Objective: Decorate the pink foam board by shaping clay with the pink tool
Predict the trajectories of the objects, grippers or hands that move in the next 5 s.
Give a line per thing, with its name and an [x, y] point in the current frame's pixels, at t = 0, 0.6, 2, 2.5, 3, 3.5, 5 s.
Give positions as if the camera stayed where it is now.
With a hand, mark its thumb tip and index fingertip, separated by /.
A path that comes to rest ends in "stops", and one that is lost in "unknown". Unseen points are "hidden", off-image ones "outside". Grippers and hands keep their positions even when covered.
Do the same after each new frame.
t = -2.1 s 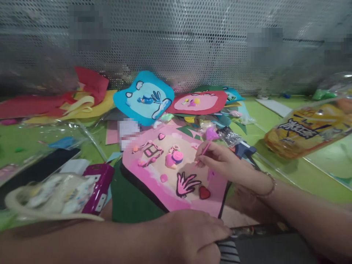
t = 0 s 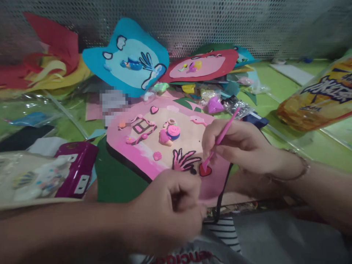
pink clay sculpting tool: [221, 136] [212, 155] [208, 152] [210, 155] [206, 150] [218, 135] hidden
small piece of black clay: [193, 171] [193, 171] [193, 173] [193, 173] [199, 182] [208, 176] hidden
left hand: [206, 208]/[179, 212] [197, 252]/[188, 260] [195, 254]/[186, 261] [195, 253]/[188, 260] [193, 240]/[189, 252] [226, 201]/[205, 199] unknown
right hand: [214, 152]/[214, 154] [210, 164]/[201, 175] [206, 163]/[199, 171] [207, 164]/[198, 171] [204, 165]/[200, 169] [209, 148]/[213, 146] unknown

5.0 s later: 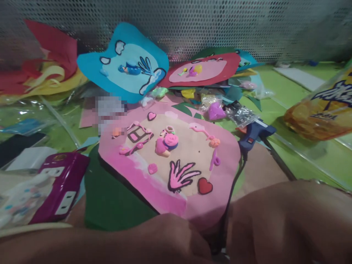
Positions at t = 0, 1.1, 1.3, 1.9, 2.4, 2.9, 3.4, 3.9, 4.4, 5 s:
pink clay sculpting tool: hidden hidden hidden [238, 222] [225, 231] [228, 257] [214, 122] [200, 123] [200, 118] [202, 149]

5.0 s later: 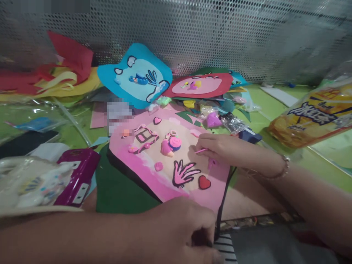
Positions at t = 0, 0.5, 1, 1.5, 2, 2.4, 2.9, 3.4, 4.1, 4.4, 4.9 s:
pink clay sculpting tool: [202, 150] [215, 126] [224, 129] [234, 239] [257, 205] [227, 154] [218, 147] [227, 139] [222, 137] [224, 139] [223, 136]
left hand: [221, 263]/[204, 252] [220, 260]/[204, 251] [240, 242]/[194, 254] [234, 223]/[205, 254] [238, 242]/outside [236, 259]/outside outside outside outside outside outside
right hand: [199, 154]/[199, 155] [216, 130]/[215, 132] [220, 130]/[214, 133] [205, 213]/[218, 216] [214, 187]/[196, 195] [198, 166]/[202, 168] [199, 151]/[188, 153] [200, 159]/[209, 159] [201, 160]/[213, 159] [201, 152]/[194, 152] [200, 154]/[200, 155]

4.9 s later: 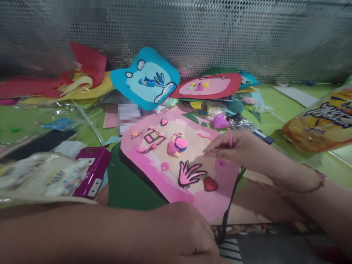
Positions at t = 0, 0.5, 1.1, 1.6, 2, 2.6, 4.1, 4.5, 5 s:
pink clay sculpting tool: [230, 138] [231, 136] [232, 133] [232, 131] [231, 129] [235, 127] [229, 130] stops
pink foam board with clay decorations: [179, 159] [179, 159] [179, 159] [180, 159] [182, 163] [192, 181] [206, 187] stops
left hand: outside outside outside [219, 226]/[210, 181] [222, 238]/[212, 186] [224, 249]/[213, 189] [225, 255]/[221, 202] stops
right hand: [206, 155]/[205, 157] [207, 159]/[211, 155] [208, 160]/[212, 153] [209, 153]/[207, 146] [209, 145]/[200, 140] [211, 145]/[209, 148] [211, 158]/[220, 149] [208, 149]/[205, 149] [208, 153]/[209, 149]

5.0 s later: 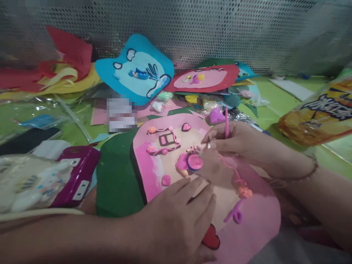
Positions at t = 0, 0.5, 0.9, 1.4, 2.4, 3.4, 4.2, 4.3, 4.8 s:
pink clay sculpting tool: [227, 125] [226, 124] [224, 126] [226, 125] [225, 124] [232, 117] [226, 119] [227, 119] [229, 131]
right hand: [203, 150]/[205, 146] [205, 139]/[204, 143] [204, 148]/[202, 145] [205, 150]/[203, 147] [206, 153]/[211, 149] [213, 139]/[220, 138] [208, 130]/[201, 136] [208, 130]/[200, 138] [202, 144]/[192, 147]

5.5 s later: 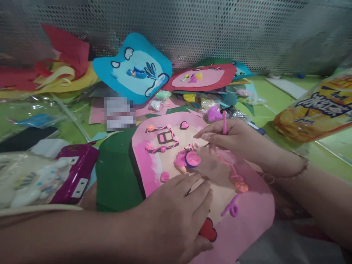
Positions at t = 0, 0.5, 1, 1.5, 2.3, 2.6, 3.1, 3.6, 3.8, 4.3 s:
pink clay sculpting tool: [224, 125] [238, 128] [241, 159] [237, 160] [229, 149] [223, 146] [225, 152] [221, 147] [218, 151] [233, 138]
small piece of black clay: hidden hidden hidden hidden hidden hidden hidden hidden [198, 171] [206, 177]
left hand: [219, 245]/[212, 209] [210, 179]/[209, 169] [207, 164]/[208, 185] [209, 163]/[208, 184] [208, 165]/[209, 183] [208, 168]/[206, 185] [205, 165]/[205, 184] [206, 167]/[204, 181] [205, 168]/[203, 185] [213, 183]/[196, 184]
right hand: [200, 138]/[200, 144] [204, 153]/[205, 151] [206, 165]/[192, 169] [206, 166]/[215, 174] [201, 162]/[225, 175] [201, 164]/[211, 171] [203, 167]/[219, 178] [200, 171]/[208, 172] [198, 174]/[208, 173] [213, 137]/[212, 161]

